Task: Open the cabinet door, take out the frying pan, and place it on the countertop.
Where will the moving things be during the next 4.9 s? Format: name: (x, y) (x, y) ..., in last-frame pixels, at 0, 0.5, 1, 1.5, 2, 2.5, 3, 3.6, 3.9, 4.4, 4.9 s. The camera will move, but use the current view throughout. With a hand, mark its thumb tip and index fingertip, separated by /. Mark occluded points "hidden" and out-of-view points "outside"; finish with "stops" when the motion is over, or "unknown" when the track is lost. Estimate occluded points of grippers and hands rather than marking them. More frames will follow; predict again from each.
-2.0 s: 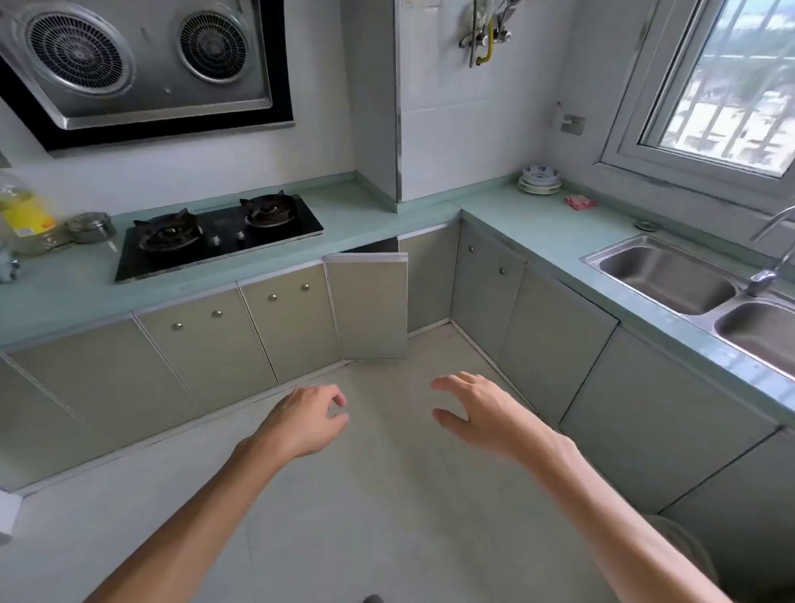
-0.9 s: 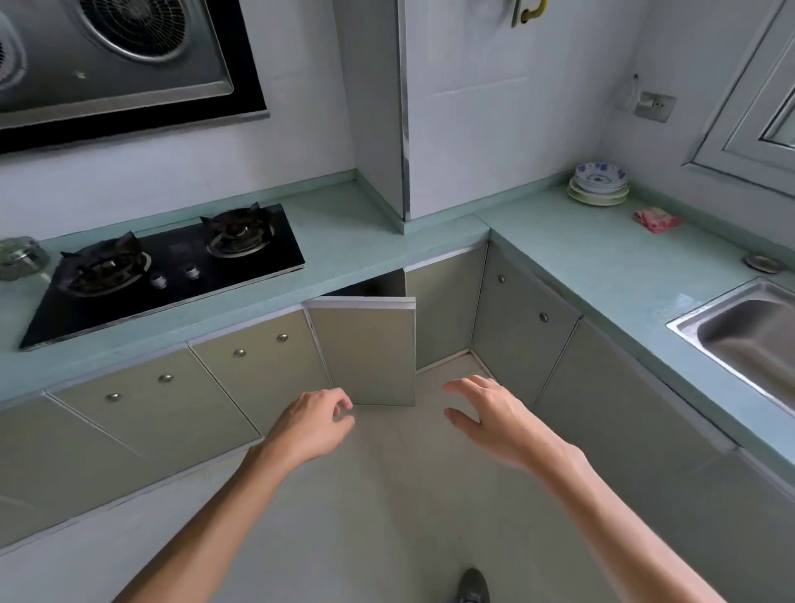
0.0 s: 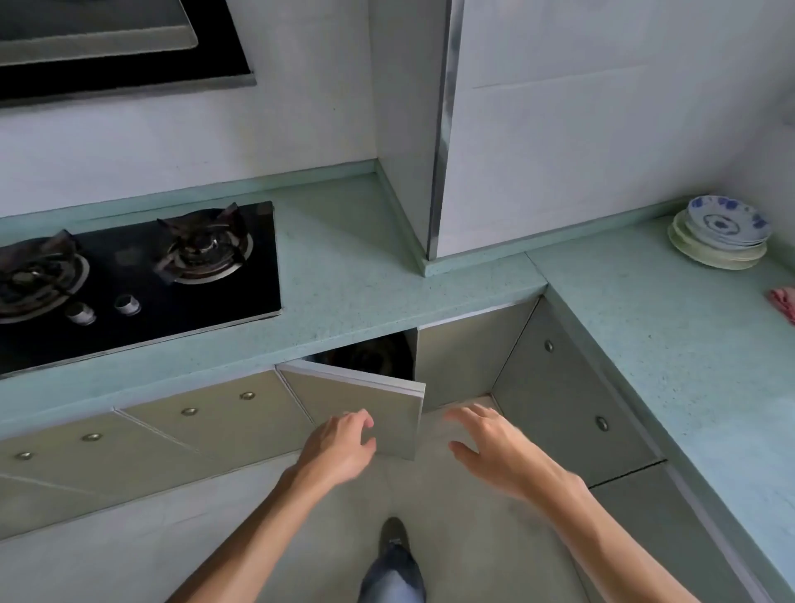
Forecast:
beige cabinet door with silver trim: (364, 403) (354, 412) (342, 435) (309, 459) (207, 514) stops
black frying pan: (366, 359) (366, 359) (366, 359) (366, 359) (366, 359) (366, 359) (366, 359) (379, 377) (377, 377) (367, 403) (379, 412)
left hand: (372, 434)/(370, 421) (385, 370)/(390, 387) (394, 388)/(392, 403) (307, 479)/(294, 476) (322, 483)/(313, 456) (397, 488)/(386, 478) (375, 447)/(369, 436) (359, 389)/(358, 392) (365, 393)/(359, 391) (371, 444)/(364, 437) (385, 482)/(378, 477)
right hand: (455, 439)/(444, 415) (459, 385)/(450, 379) (418, 401)/(391, 396) (422, 460)/(412, 468) (402, 473)/(392, 473) (417, 457)/(406, 455) (387, 425)/(398, 425) (379, 421)/(382, 421) (383, 415)/(386, 419) (407, 455)/(413, 455) (432, 490)/(440, 494)

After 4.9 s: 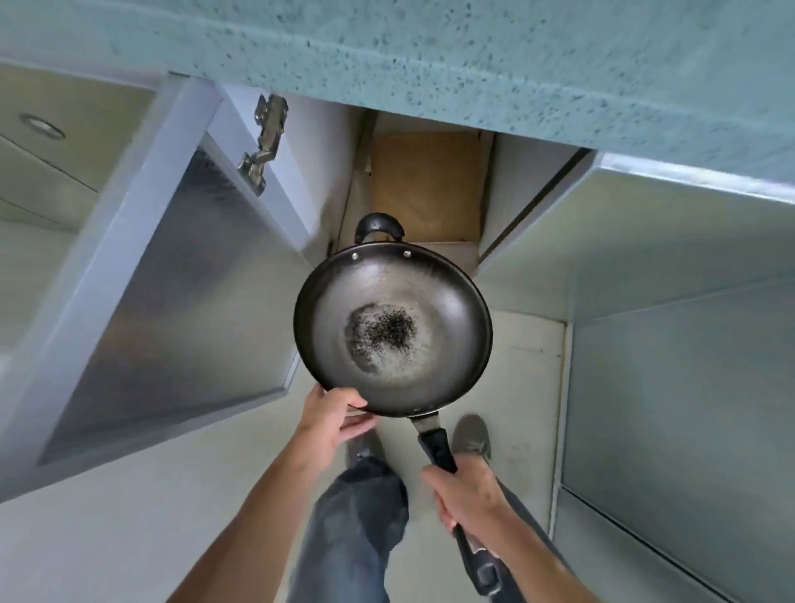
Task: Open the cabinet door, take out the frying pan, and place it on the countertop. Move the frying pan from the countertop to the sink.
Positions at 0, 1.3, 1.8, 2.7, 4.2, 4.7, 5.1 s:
beige cabinet door with silver trim: (161, 305) (161, 305) (161, 305) (161, 305) (357, 228) (335, 197) (335, 222)
black frying pan: (393, 329) hidden hidden outside outside outside outside

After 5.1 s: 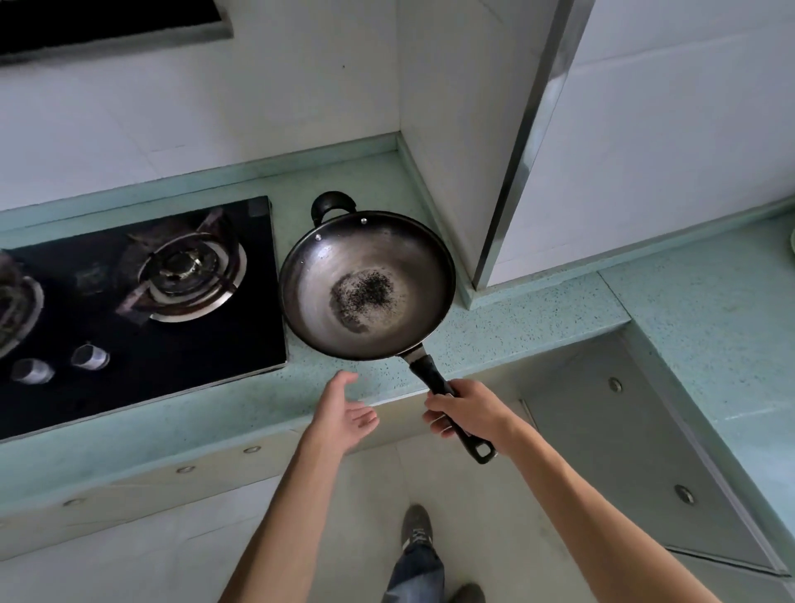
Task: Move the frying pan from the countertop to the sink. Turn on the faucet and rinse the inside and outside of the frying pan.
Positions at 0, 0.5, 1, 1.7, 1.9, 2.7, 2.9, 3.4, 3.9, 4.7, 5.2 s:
black frying pan: (366, 286) (370, 289) (369, 298) (477, 426) (580, 478) outside outside outside outside outside outside
left hand: (363, 376)/(372, 403) (320, 333)/(317, 339) (326, 352)/(318, 330) (441, 537)/(413, 481) outside/(510, 537) outside outside outside outside outside unknown
right hand: (431, 404)/(431, 409) (419, 397)/(431, 404) (447, 401)/(460, 410) outside outside outside outside outside outside outside outside

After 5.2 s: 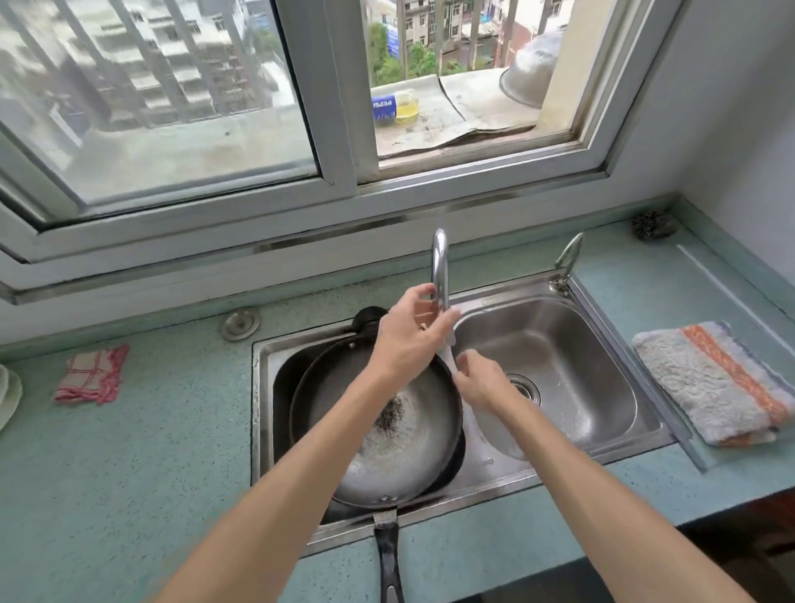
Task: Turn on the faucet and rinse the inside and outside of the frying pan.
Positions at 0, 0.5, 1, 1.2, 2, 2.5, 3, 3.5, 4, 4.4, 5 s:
chrome gooseneck faucet: (440, 274) (423, 269) (423, 268) (423, 269) (420, 277) stops
left hand: (457, 311)/(437, 289) (399, 307)/(398, 283) (398, 308)/(398, 282) (400, 305)/(389, 286) (317, 468)/(296, 454) (320, 473)/(304, 458) (333, 475)/(315, 463) (330, 476)/(313, 463) (318, 475)/(314, 462) (326, 478)/(312, 459) (329, 485)/(327, 474)
right hand: (461, 372)/(460, 362) (461, 345)/(455, 350) (461, 334)/(453, 335) (461, 344)/(457, 336) (385, 536)/(407, 551) (367, 581)/(386, 592) (359, 569)/(364, 583) (362, 569)/(364, 579) (368, 568)/(367, 578) (358, 580)/(358, 589) (372, 543)/(366, 574)

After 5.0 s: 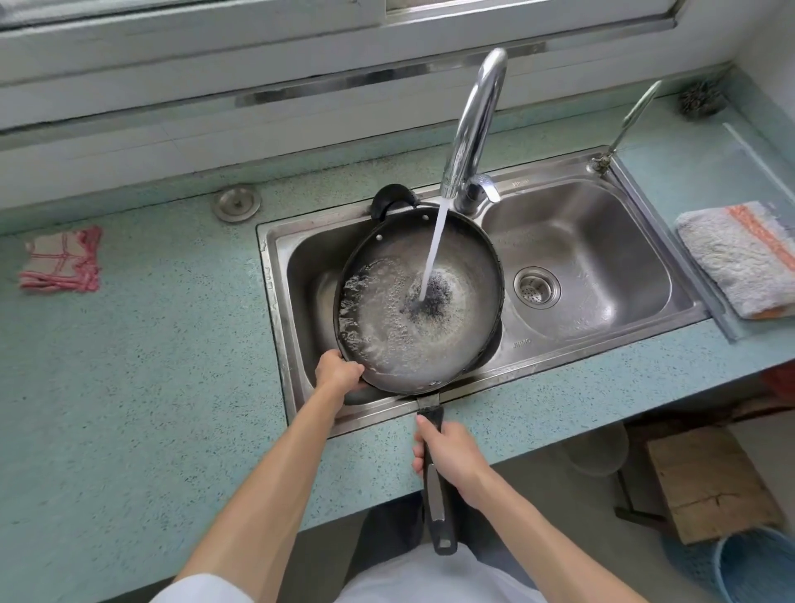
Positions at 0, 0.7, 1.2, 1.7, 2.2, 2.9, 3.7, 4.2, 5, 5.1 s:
black frying pan: (419, 301) (432, 309) (448, 311) (452, 311) (448, 307) (426, 316) (403, 317) (443, 317) (375, 335) (369, 323)
left hand: (360, 370)/(354, 361) (371, 376)/(357, 348) (389, 386)/(392, 370) (380, 364)/(377, 360) (369, 346)/(358, 335) (343, 354)/(343, 343) (321, 306)/(294, 283) (350, 348)/(347, 342) (307, 353)/(293, 340) (302, 346)/(274, 329)
right hand: (419, 416)/(416, 443) (456, 411)/(459, 441) (484, 404)/(486, 443) (495, 408)/(503, 441) (484, 410)/(497, 438) (467, 429)/(487, 446) (442, 434)/(473, 444) (500, 433)/(532, 448) (464, 440)/(489, 447) (464, 431)/(489, 430)

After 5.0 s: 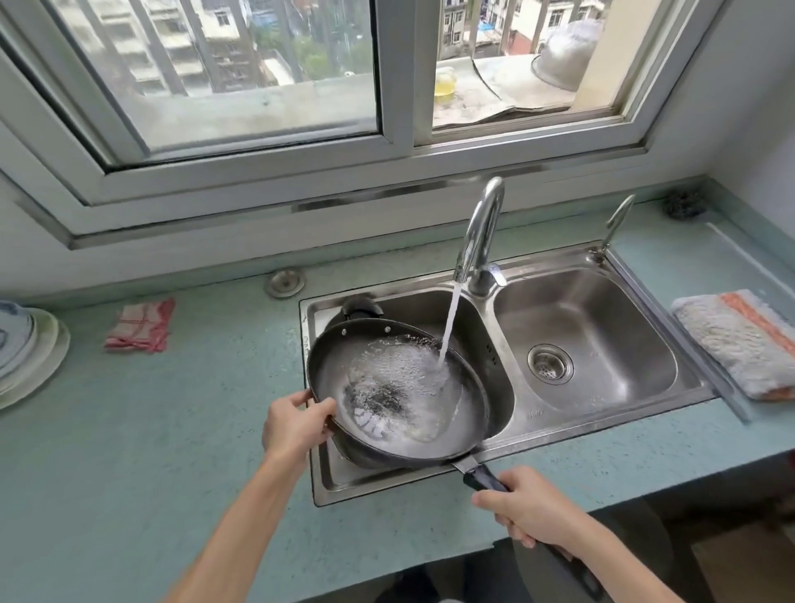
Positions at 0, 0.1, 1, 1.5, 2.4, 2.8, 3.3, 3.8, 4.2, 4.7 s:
black frying pan: (397, 392) (393, 382) (391, 329) (415, 328) (403, 314) (414, 315) (401, 312) (358, 304) (379, 323) (396, 353)
left hand: (337, 408)/(324, 398) (334, 401)/(309, 388) (370, 349)/(306, 335) (385, 356)/(321, 351) (383, 398)/(374, 384) (371, 376)/(364, 374) (358, 383)/(344, 379) (316, 392)/(301, 391) (313, 396)/(299, 390) (304, 328)/(302, 317)
right hand: (477, 500)/(500, 508) (476, 492)/(500, 492) (474, 424)/(495, 426) (481, 423)/(512, 415) (512, 364)/(518, 359) (523, 354)/(528, 352) (513, 348)/(523, 343) (478, 328)/(489, 322) (491, 363)/(500, 361) (499, 432)/(515, 423)

